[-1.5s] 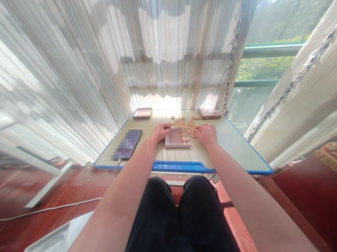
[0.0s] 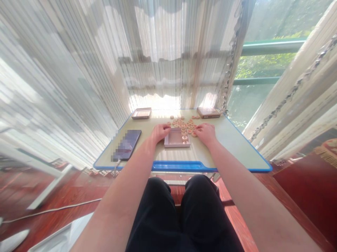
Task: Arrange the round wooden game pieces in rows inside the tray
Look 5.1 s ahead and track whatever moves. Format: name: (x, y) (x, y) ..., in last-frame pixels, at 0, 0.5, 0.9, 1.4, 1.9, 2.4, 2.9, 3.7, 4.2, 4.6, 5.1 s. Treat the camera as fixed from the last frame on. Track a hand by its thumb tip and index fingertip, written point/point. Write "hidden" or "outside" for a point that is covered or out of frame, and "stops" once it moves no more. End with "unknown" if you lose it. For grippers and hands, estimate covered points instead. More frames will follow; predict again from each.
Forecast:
round wooden game piece: (193, 118) (193, 118) (193, 118) (193, 118) (193, 118) (193, 118) (193, 118) (193, 118) (193, 118) (193, 118) (184, 116)
left hand: (169, 130)/(171, 128) (169, 130)/(171, 129) (169, 130)/(171, 129) (169, 130)/(171, 129) (169, 130)/(171, 129) (169, 130)/(171, 129) (169, 130)/(171, 129) (168, 130)/(171, 129) (168, 130)/(171, 129) (169, 123)/(169, 128) (164, 122)/(166, 125)
right hand: (195, 130)/(196, 129) (196, 130)/(195, 127) (194, 131)/(195, 130) (196, 128)/(196, 127) (198, 129)/(194, 123) (196, 130)/(196, 128) (191, 128)/(190, 126) (193, 131)/(192, 130) (193, 131)/(192, 130) (196, 125)/(194, 124) (183, 118)/(181, 117)

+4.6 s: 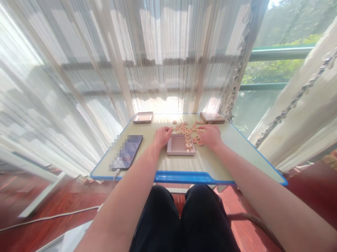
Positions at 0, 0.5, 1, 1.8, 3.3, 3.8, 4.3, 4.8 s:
round wooden game piece: (197, 122) (187, 121) (189, 119) (190, 141) (190, 146) stops
left hand: (172, 129)/(171, 133) (167, 126)/(168, 130) (170, 127)/(170, 131) (189, 143)/(189, 138) (187, 151)/(185, 150) stops
right hand: (200, 131)/(198, 129) (187, 123)/(184, 121) (189, 122)/(187, 117) (192, 142)/(195, 140) (195, 147)/(193, 147) (191, 148)/(187, 147) (191, 149)/(189, 149) (193, 149)/(190, 150)

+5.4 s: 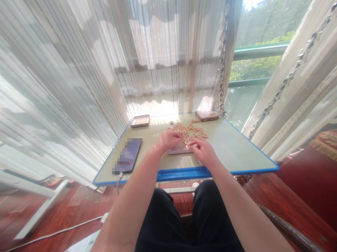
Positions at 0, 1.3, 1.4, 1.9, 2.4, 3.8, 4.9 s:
round wooden game piece: hidden (196, 129) (196, 130) (189, 128) (181, 131) (182, 128) (180, 138)
left hand: (178, 139)/(180, 140) (176, 125)/(177, 128) (178, 127)/(178, 130) (178, 128)/(176, 125) (179, 135)/(181, 131) (181, 131)/(181, 125) (179, 139)/(178, 138)
right hand: (192, 146)/(190, 146) (197, 131)/(196, 130) (197, 131)/(196, 129) (189, 127)/(188, 126) (181, 132)/(183, 133) (184, 128)/(183, 127) (186, 136)/(184, 137)

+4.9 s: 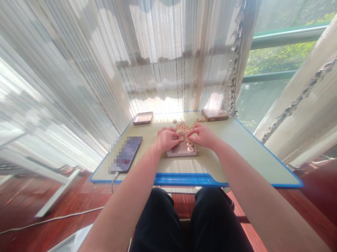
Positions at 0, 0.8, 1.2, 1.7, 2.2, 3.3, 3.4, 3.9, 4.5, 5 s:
round wooden game piece: hidden hidden hidden hidden hidden (199, 134) (199, 134) (198, 134) (181, 133) (179, 135)
left hand: (181, 139)/(180, 138) (182, 138)/(179, 139) (181, 138)/(181, 138) (181, 137)/(181, 138) (181, 137)/(181, 138) (179, 136)/(181, 137) (178, 136)/(180, 137) (174, 133)/(176, 134) stops
right hand: (189, 137)/(187, 137) (188, 135)/(187, 137) (188, 138)/(187, 139) (190, 138)/(187, 138) (191, 133)/(189, 133) (200, 136)/(197, 136) (200, 136)/(197, 135) (199, 136)/(198, 134) (184, 135)/(183, 132) (182, 136)/(182, 134)

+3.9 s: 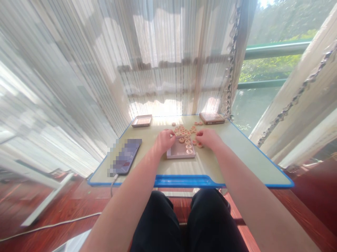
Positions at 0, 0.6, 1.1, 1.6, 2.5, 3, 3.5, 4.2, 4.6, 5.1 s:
round wooden game piece: (197, 137) (180, 135) (179, 138) (179, 139) stops
left hand: (173, 136)/(175, 137) (174, 137)/(179, 136) (172, 138)/(176, 138) (172, 138)/(177, 138) (171, 137)/(174, 136) (172, 137)/(175, 137) (167, 125)/(170, 132) (174, 121)/(177, 129) (172, 131)/(175, 131) (172, 131)/(174, 128)
right hand: (198, 139)/(196, 137) (183, 138)/(182, 135) (181, 139)/(181, 137) (181, 139)/(181, 137) (196, 133)/(195, 133) (194, 133)/(192, 132) (194, 134)/(189, 133) (194, 134)/(190, 133) (195, 134)/(191, 129) (195, 132)/(192, 131)

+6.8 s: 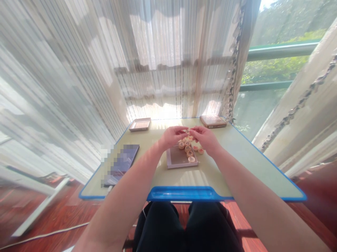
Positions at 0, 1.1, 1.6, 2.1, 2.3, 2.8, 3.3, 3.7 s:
round wooden game piece: (187, 132) (174, 137) (179, 151) stops
left hand: (189, 135)/(189, 130) (179, 140)/(179, 136) (179, 155)/(176, 149) (181, 152)/(179, 151) (181, 152)/(179, 151) (182, 152)/(179, 150) (179, 150)/(179, 149) (175, 147)/(176, 147)
right hand: (188, 131)/(190, 131) (200, 136)/(195, 136) (200, 138)/(198, 140) (200, 140)/(199, 142) (199, 140)/(198, 142) (199, 140)/(198, 142) (201, 140)/(199, 141) (210, 143)/(211, 142)

